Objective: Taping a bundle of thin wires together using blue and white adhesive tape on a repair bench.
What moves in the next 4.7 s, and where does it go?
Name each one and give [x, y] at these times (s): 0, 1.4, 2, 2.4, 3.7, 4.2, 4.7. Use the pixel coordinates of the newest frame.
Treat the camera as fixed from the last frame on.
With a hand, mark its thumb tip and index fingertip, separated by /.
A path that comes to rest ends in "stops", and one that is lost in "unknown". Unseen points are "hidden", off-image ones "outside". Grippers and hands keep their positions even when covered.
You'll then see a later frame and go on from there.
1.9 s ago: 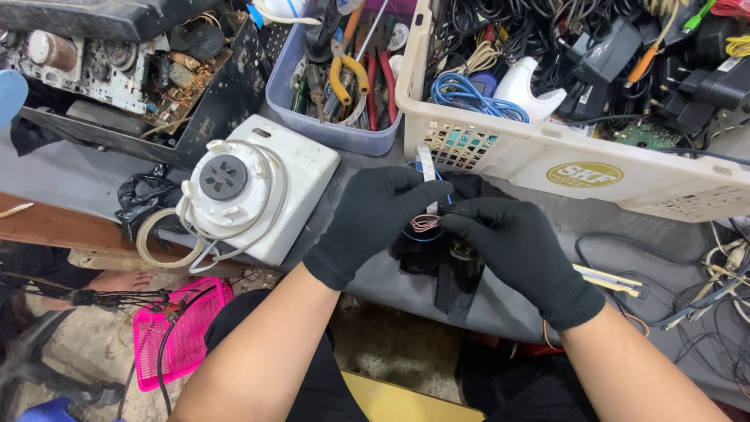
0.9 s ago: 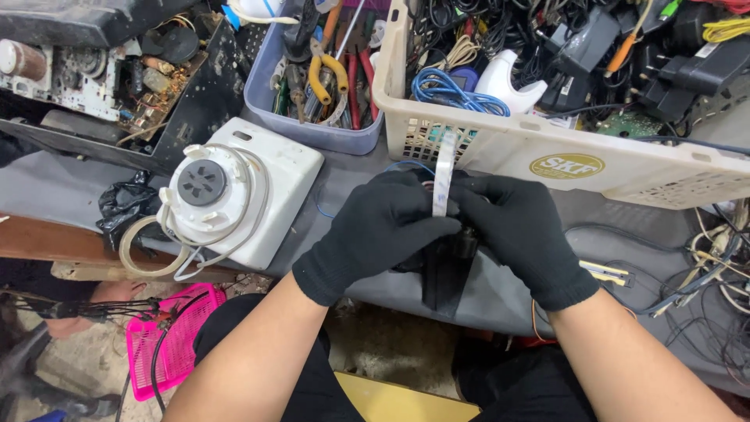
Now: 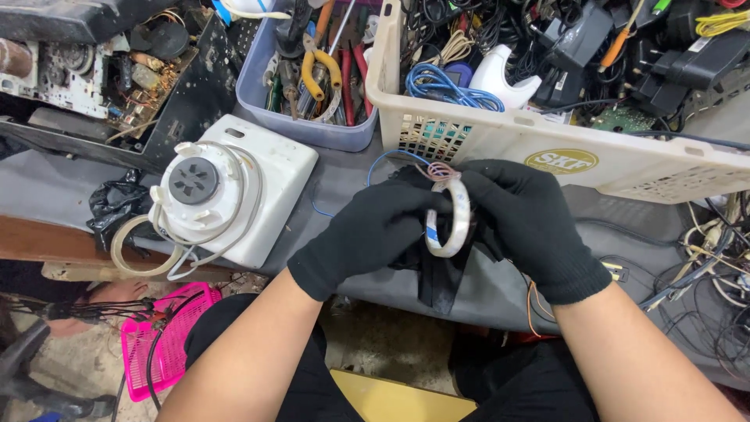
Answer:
blue and white tape roll: [448, 217] [427, 190] [434, 203] [461, 211] [653, 197] [652, 195] [635, 201]
small black motor with pink and blue wires: [441, 173] [463, 252] [436, 193] [467, 206] [620, 181] [623, 181] [629, 189]
yellow utility knife: [612, 271] [612, 271] [612, 271] [612, 271] [612, 271] [579, 262] [545, 252]
left hand: [424, 212]/[450, 198] [434, 200]/[440, 181] [440, 189]/[439, 171] [460, 202]/[462, 185] [615, 128]/[606, 114] [621, 130]/[600, 123] [642, 134]/[614, 122]
right hand: [467, 174]/[460, 176] [449, 195]/[443, 204] [447, 198]/[439, 172] [472, 203]/[466, 182] [596, 209]/[583, 238] [598, 199]/[585, 216] [576, 264]/[581, 244]

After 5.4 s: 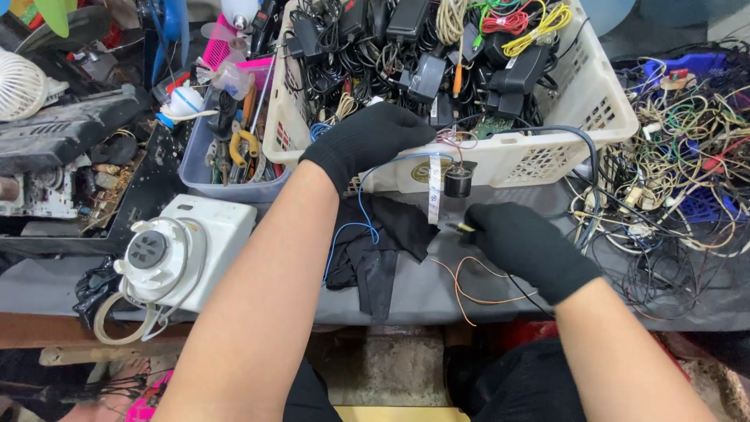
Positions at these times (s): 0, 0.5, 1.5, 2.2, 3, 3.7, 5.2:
small black motor with pink and blue wires: [457, 181] [455, 179] [452, 177] [451, 169] [400, 163] [466, 193] [460, 191]
yellow utility knife: [464, 227] [474, 159] [454, 135] [456, 249] [489, 255] stops
left hand: [442, 134]/[435, 131] [435, 129]/[419, 157] [435, 125]/[414, 152] [424, 115]/[440, 122] [471, 208]/[480, 205] [465, 210]/[442, 180] [425, 166]/[431, 157]
right hand: [467, 238]/[476, 231] [492, 174]/[476, 153] [478, 148]/[465, 140] [463, 256]/[458, 242] [456, 235]/[447, 211] [469, 195]/[463, 190] [471, 172]/[465, 183]

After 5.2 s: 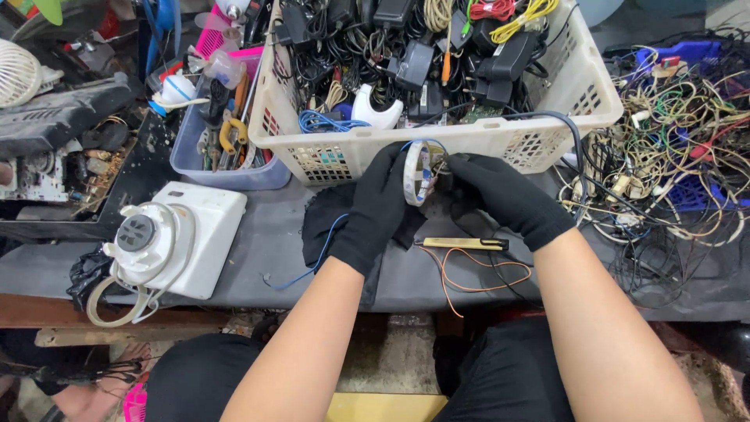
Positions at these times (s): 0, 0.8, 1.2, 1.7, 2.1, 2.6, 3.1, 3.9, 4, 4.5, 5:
small black motor with pink and blue wires: [441, 178] [441, 184] [440, 192] [440, 232] [367, 243] [315, 219] [314, 218] [313, 212] [312, 210] [301, 230] [299, 226]
left hand: [404, 151]/[412, 143] [398, 149]/[409, 143] [405, 155]/[414, 153] [395, 189]/[395, 189] [318, 202]/[318, 192] [299, 229]/[298, 220] [298, 234]/[295, 232] [291, 216]/[297, 208] [290, 216]/[299, 208] [285, 206]/[299, 209] [287, 214]/[296, 207]
right hand: [453, 159]/[447, 170] [446, 167]/[437, 169] [436, 185]/[430, 177] [429, 210]/[429, 220] [354, 224]/[358, 241] [321, 203]/[310, 218] [310, 201]/[322, 195] [298, 209]/[294, 188] [297, 205]/[292, 182] [296, 219]/[298, 208] [291, 211]/[298, 219]

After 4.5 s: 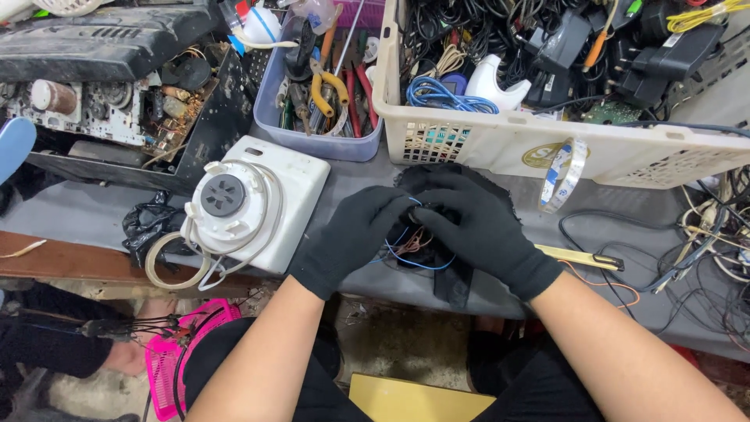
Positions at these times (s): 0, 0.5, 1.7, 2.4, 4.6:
small black motor with pink and blue wires: [417, 223] [417, 218] [411, 226] [424, 234] [431, 234]
left hand: [405, 193]/[412, 195] [406, 202]/[411, 194] [420, 201]/[417, 182] [456, 239]/[463, 219] outside
right hand: [415, 210]/[416, 196] [414, 201]/[416, 209] [405, 215]/[405, 202] [424, 201]/[415, 204] [423, 202]/[422, 210]

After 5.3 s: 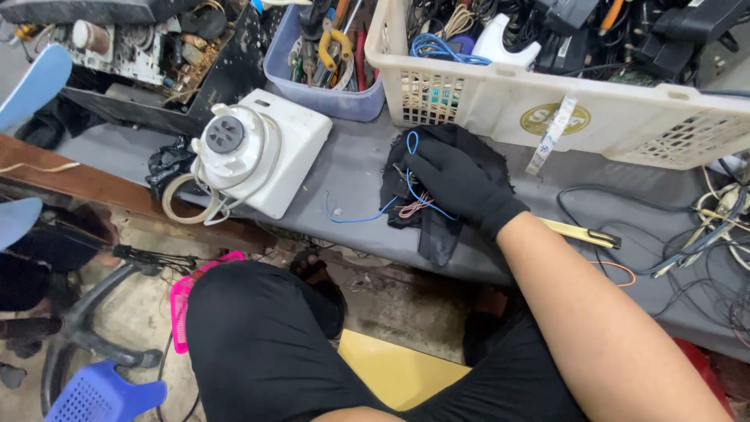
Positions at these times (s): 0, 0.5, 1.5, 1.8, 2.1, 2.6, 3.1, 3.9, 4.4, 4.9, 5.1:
small black motor with pink and blue wires: [414, 191] [418, 190] [420, 180] [412, 167] [427, 156] [419, 157] [398, 182] [396, 186] [406, 178] [406, 183] [422, 177]
left hand: [165, 385]/[134, 369] [158, 373]/[155, 393] [402, 154]/[400, 152] [417, 180]/[400, 172] [409, 160]/[410, 163] [391, 149]/[400, 153] [399, 154]/[404, 157] [399, 153]/[400, 156] [395, 151]/[400, 146] [402, 145]/[398, 144] [418, 166]/[412, 150]
right hand: [410, 157]/[406, 166] [411, 155]/[407, 160] [414, 146]/[414, 164] [408, 142]/[407, 141] [431, 123]/[426, 118] [420, 126]/[417, 122] [389, 150]/[389, 139] [382, 176]/[395, 168] [400, 154]/[394, 147] [401, 154]/[393, 149] [414, 134]/[405, 132]

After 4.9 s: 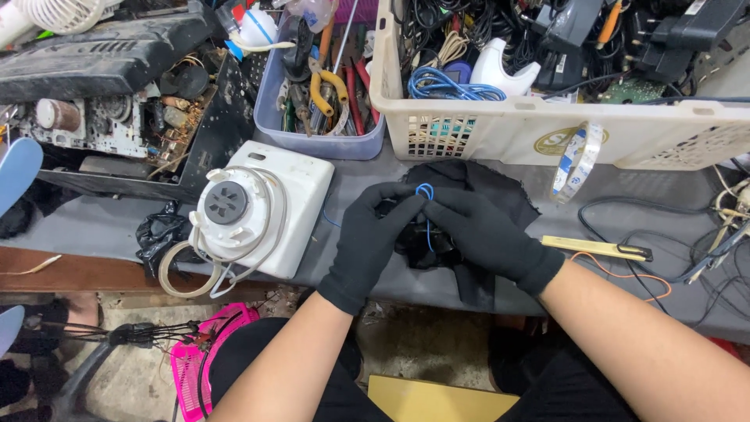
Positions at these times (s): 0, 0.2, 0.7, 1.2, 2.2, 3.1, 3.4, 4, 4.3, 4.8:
small black motor with pink and blue wires: [427, 230] [445, 223] [449, 217] [453, 218] [431, 229] [422, 218] [423, 217] [424, 221] stops
left hand: [418, 191]/[409, 186] [440, 213]/[427, 192] [434, 231]/[429, 190] [417, 210]/[422, 191] [412, 210]/[418, 202] [410, 191]/[411, 191] [421, 194]/[419, 188] stops
right hand: [419, 202]/[407, 195] [432, 180]/[418, 176] [454, 162]/[442, 173] [447, 167]/[437, 172] [412, 214]/[413, 189] [413, 206]/[409, 187] [413, 200]/[415, 182] [405, 201]/[400, 201] [415, 207]/[403, 209] [403, 212]/[408, 204]

